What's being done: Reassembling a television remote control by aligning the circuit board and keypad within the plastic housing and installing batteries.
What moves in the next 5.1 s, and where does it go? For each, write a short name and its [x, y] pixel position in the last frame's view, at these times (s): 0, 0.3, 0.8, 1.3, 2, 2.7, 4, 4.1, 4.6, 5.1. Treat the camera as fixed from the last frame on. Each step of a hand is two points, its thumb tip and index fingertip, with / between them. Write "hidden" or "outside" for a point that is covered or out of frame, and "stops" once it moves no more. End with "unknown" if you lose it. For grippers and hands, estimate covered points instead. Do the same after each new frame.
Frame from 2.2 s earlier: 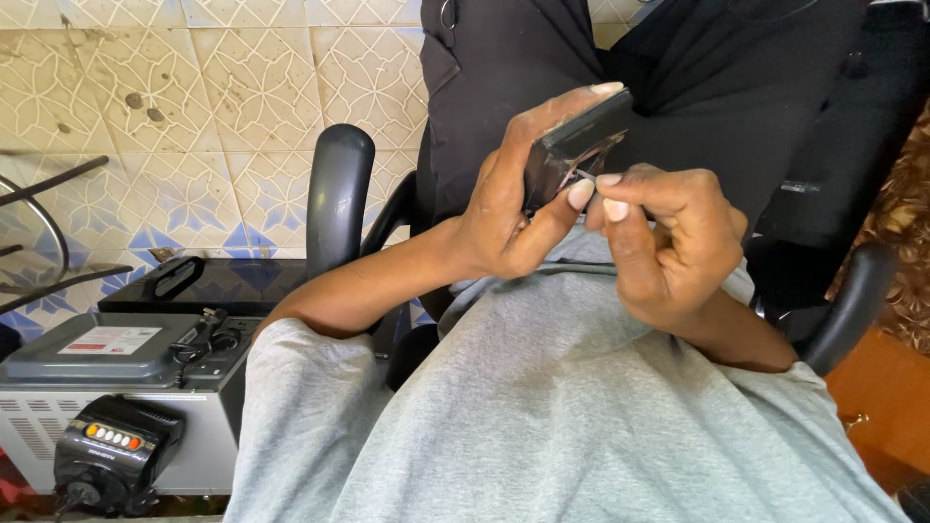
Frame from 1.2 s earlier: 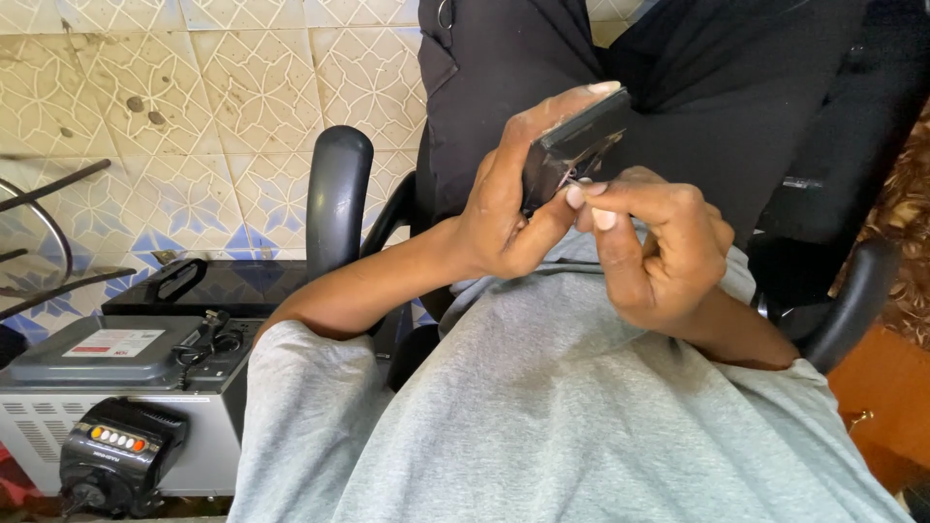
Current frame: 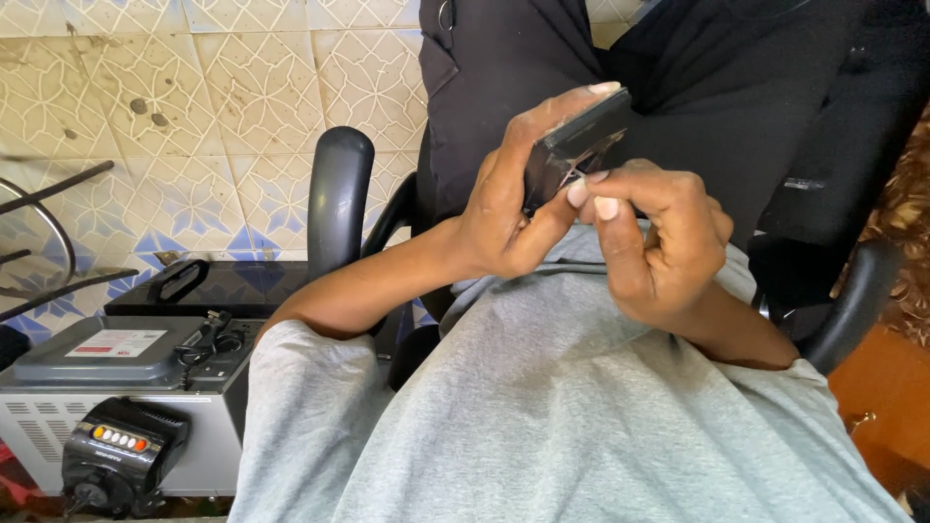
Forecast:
right hand: [611, 195]/[599, 187] [611, 191]/[598, 186] [636, 183]/[622, 173] [623, 188]/[609, 174] [616, 186]/[598, 176] [621, 195]/[599, 176] [625, 186]/[607, 170] [623, 187]/[606, 168] [628, 180]/[609, 176] [601, 177]/[593, 179]

